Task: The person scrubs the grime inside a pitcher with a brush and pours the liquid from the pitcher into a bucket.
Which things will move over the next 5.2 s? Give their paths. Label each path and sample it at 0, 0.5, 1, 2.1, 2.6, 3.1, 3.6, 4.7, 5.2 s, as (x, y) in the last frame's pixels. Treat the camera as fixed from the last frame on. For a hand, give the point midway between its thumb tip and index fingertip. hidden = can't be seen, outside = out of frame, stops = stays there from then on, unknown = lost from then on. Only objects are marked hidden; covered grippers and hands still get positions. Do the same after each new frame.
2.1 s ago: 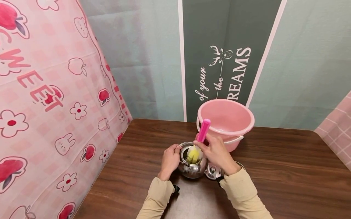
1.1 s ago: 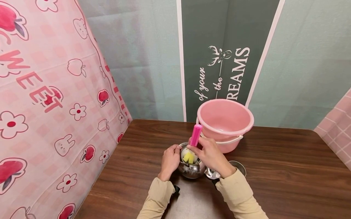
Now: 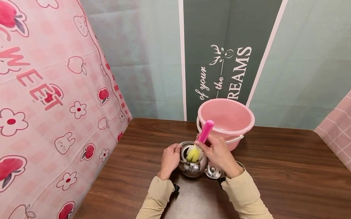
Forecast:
yellow sponge brush with pink handle: (200, 142) (203, 141) (206, 141) (229, 150) (248, 155) (276, 163) (294, 170) (284, 183) (277, 188)
right hand: (200, 142) (202, 141) (206, 145) (220, 154) (236, 157) (263, 165) (283, 172) (283, 187) (278, 196)

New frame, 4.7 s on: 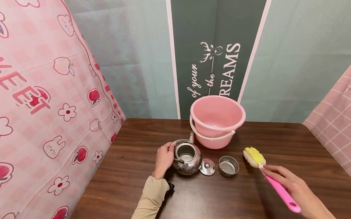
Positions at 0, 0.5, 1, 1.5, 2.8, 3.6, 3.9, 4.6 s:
yellow sponge brush with pink handle: (268, 176) (262, 181) (263, 184) (262, 182) (264, 176) stops
left hand: (178, 145) (178, 145) (178, 145) (178, 145) (176, 145) (177, 151) (177, 153) (174, 150)
right hand: (273, 179) (269, 188) (270, 195) (266, 206) (245, 171) (198, 146) (194, 145) (190, 148)

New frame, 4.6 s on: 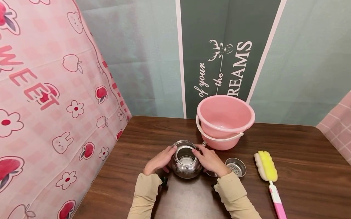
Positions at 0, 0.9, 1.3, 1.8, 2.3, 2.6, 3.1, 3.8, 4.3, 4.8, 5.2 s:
stainless steel teapot-style pitcher: (186, 161) (186, 161) (187, 160) (188, 160) (190, 159) (192, 157) (199, 142) (210, 124) (216, 117) (222, 111) (223, 110)
left hand: (180, 149) (178, 155) (179, 151) (181, 148) (183, 149) (183, 147) (190, 134) (200, 116) (206, 108) (209, 104) (211, 105)
right hand: (196, 149) (196, 149) (197, 149) (200, 149) (203, 151) (206, 150) (213, 134) (227, 117) (235, 107) (242, 102) (244, 102)

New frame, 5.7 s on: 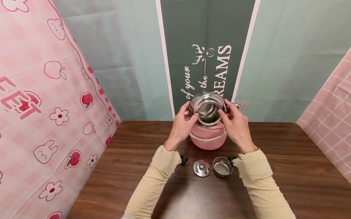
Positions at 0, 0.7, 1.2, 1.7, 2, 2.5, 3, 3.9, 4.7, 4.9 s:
right hand: (227, 104) (228, 106) (228, 107) (228, 107) (228, 108) (228, 109) stops

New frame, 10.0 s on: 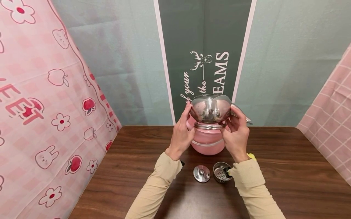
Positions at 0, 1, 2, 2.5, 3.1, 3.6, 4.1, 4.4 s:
stainless steel teapot-style pitcher: (211, 110) (211, 110) (209, 111) (206, 111) (204, 112) (202, 114) (195, 118) (192, 120)
left hand: (195, 117) (195, 116) (196, 116) (196, 118) (194, 116) (191, 116) (185, 117) (182, 118)
right hand: (231, 116) (232, 116) (229, 115) (224, 115) (221, 113) (221, 113) (214, 115) (211, 116)

